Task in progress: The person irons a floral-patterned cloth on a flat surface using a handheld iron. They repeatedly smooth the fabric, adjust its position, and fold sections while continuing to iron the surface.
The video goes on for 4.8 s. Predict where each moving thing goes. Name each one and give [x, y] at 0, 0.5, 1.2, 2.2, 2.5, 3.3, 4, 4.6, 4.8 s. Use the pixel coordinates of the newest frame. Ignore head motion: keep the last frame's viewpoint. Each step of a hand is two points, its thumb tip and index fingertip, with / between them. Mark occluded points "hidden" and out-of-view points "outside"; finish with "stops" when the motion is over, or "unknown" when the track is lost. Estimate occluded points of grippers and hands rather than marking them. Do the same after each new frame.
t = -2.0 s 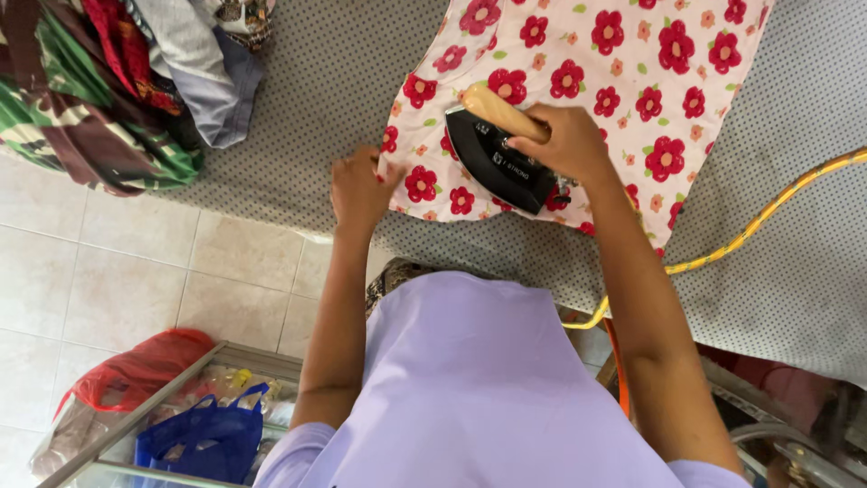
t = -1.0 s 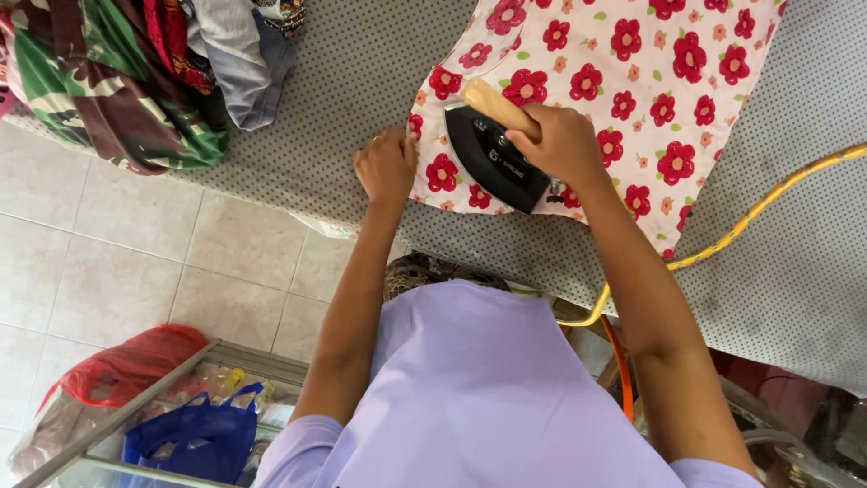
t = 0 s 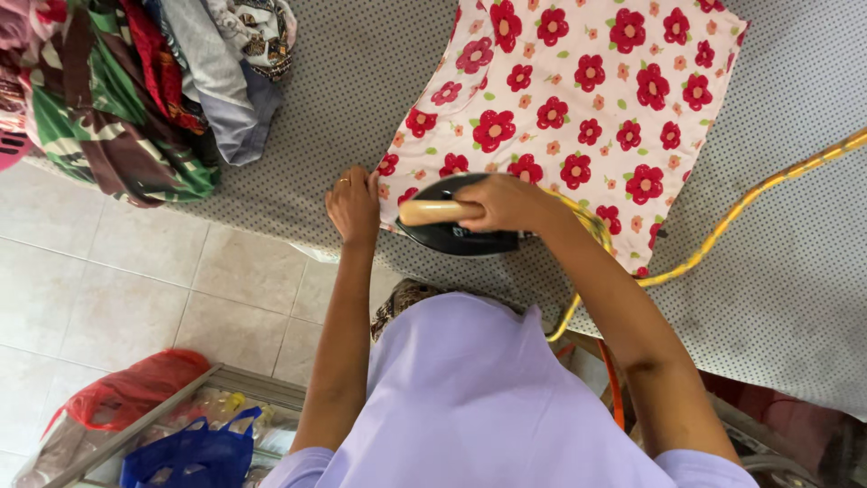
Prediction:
black iron with wooden handle: [458, 217] [575, 211] [576, 173] [610, 159] [604, 192] [603, 218] [664, 240] [621, 178] [646, 193]
pink top with red flowers: [562, 115] [548, 116] [553, 144] stops
left hand: [374, 173]/[363, 184] [402, 167]/[406, 153] [432, 193]/[399, 143] [456, 209]/[454, 171] [441, 221]/[438, 180] [418, 189]/[407, 168] [443, 197]/[434, 161] [507, 173]/[516, 141] [519, 180]/[523, 140]
right hand: [464, 228]/[473, 210] [597, 220]/[610, 191] [597, 170]/[612, 156] [625, 155]/[649, 153] [618, 189]/[641, 186] [618, 218]/[639, 203] [677, 242]/[696, 246] [622, 181]/[641, 174] [652, 193]/[673, 187]

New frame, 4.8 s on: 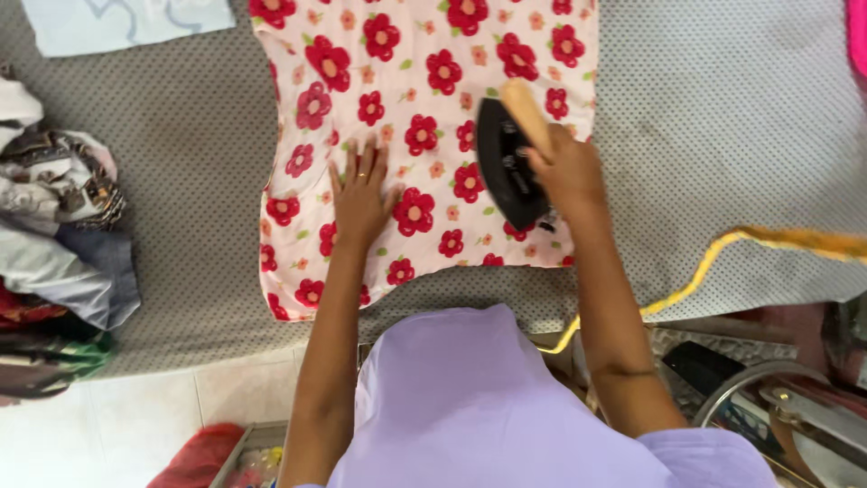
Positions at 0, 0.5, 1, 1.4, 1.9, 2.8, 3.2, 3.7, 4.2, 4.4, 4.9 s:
black iron with wooden handle: [516, 156] [547, 162] [526, 185] [543, 172] [661, 163] [647, 168] stops
pink top with red flowers: [423, 129] [423, 129] [423, 129] [423, 129] [423, 129] [247, 141] [208, 152] [251, 132] [366, 140] [383, 168] [404, 156]
left hand: [398, 186]/[380, 144] [444, 185]/[433, 141] [418, 212]/[406, 171] [466, 235]/[456, 171] [444, 271]/[448, 243] [235, 163]/[158, 144] [169, 157]/[146, 144] [272, 299]/[277, 260] [266, 306]/[272, 278] [308, 327]/[315, 302] [303, 269]/[276, 258]
right hand: [526, 149]/[546, 132] [561, 157]/[583, 149] [545, 182]/[560, 157] [565, 171]/[587, 152] [678, 149]/[733, 133] [383, 218]/[387, 162] [344, 208]/[329, 153] [308, 112]/[285, 106] [496, 195]/[500, 184] [509, 238]/[505, 224] [518, 205]/[536, 194]

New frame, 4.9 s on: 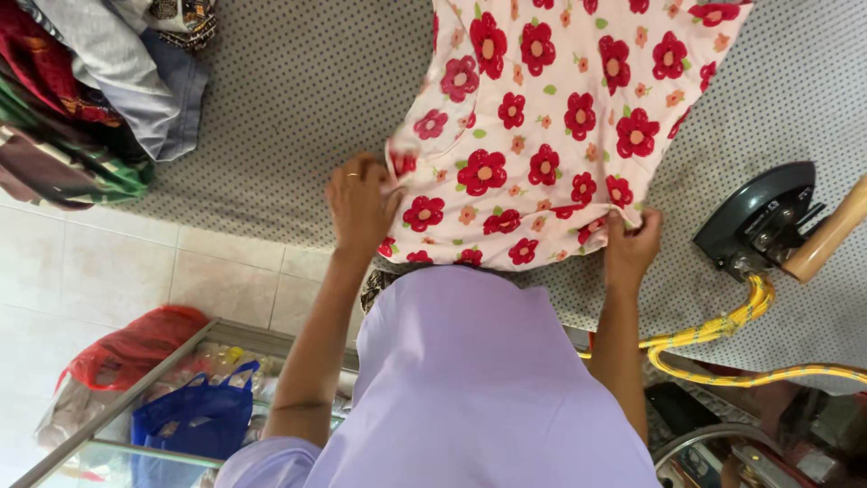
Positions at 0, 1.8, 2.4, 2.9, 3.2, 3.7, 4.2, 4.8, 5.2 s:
black iron with wooden handle: [774, 222] [774, 222] [738, 244] [644, 195] [567, 172] [597, 172] [668, 159] stops
pink top with red flowers: [542, 122] [526, 116] [508, 97] stops
left hand: [398, 192]/[379, 170] [565, 20]/outside [520, 204]/[522, 153] [512, 196]/[513, 143] [473, 164]/[459, 114] stops
right hand: [613, 213]/[633, 210] [675, 90]/[730, 45] [752, 259]/[788, 266] [666, 220]/[685, 220] [589, 179]/[617, 177] [629, 185]/[652, 162] [696, 172]/[730, 171] [701, 175]/[723, 169] [708, 165]/[730, 166]

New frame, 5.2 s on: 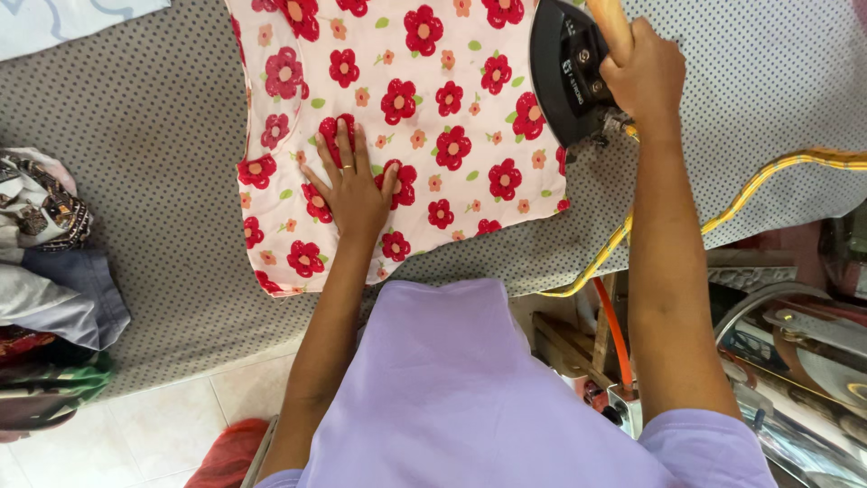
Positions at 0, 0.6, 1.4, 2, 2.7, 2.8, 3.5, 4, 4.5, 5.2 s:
black iron with wooden handle: [576, 69] [595, 37] outside outside outside outside outside outside outside outside
left hand: [395, 164]/[355, 127] [392, 160]/[343, 116] [358, 112]/[316, 60] outside outside outside outside outside outside [289, 18]/outside
right hand: [612, 55]/[632, 46] [620, 45]/[643, 34] outside outside outside outside outside outside outside [668, 3]/outside

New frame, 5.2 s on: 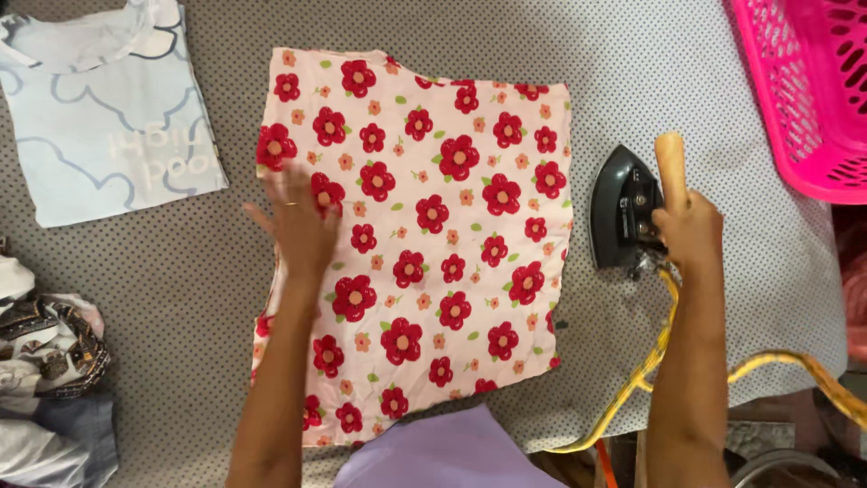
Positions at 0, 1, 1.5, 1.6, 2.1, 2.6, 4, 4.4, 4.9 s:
black iron with wooden handle: [635, 206] [502, 251] [503, 215] [501, 217] [583, 248] [642, 257] [641, 247] stops
pink top with red flowers: [416, 244] [416, 244] [416, 244] [416, 244] [416, 244] [416, 244] [413, 56] [421, 170] [440, 250]
left hand: [335, 211]/[301, 174] [368, 244]/[341, 206] [376, 305]/[361, 276] [402, 314]/[381, 281] [403, 323]/[379, 287] [328, 274]/[319, 261] [201, 84]/[198, 80] [290, 269]/[292, 270] [319, 378]/[312, 363]
right hand: [656, 212]/[669, 209] [533, 255]/[541, 237] [527, 214]/[537, 188] [528, 218]/[538, 198] [610, 253]/[629, 244] [638, 235]/[669, 219] unknown

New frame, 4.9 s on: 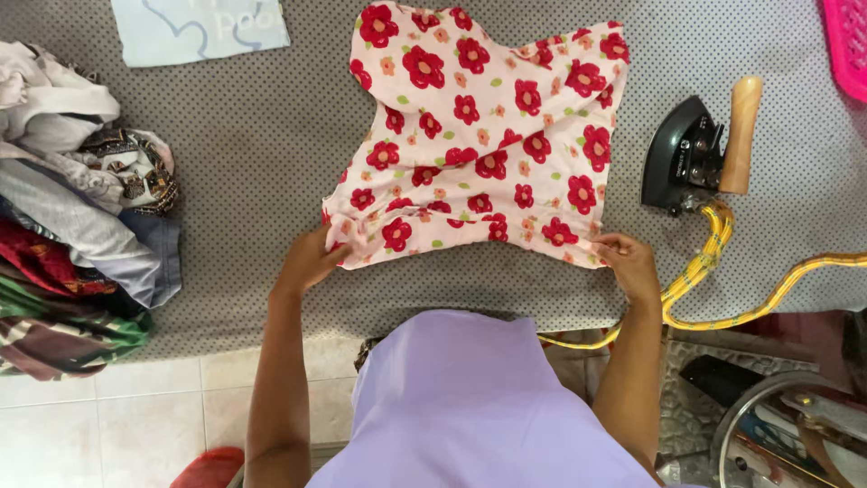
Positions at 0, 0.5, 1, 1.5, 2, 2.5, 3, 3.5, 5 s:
black iron with wooden handle: [695, 152] [695, 152] [695, 152] [695, 152] [695, 152] [695, 152] [695, 162] [594, 185] [630, 205]
pink top with red flowers: [477, 146] [486, 180] [475, 180] [471, 164] [470, 149] stops
left hand: [346, 251]/[340, 239] [325, 310]/[332, 288] [390, 69]/[370, 34] unknown
right hand: [598, 245]/[596, 242] [618, 306]/[615, 296] [585, 99]/[599, 69] [622, 23]/[633, 18] [573, 93]/[600, 60] [598, 244]/[623, 227] [719, 154]/[754, 149] [617, 186]/[640, 177] [659, 210]/[681, 199]

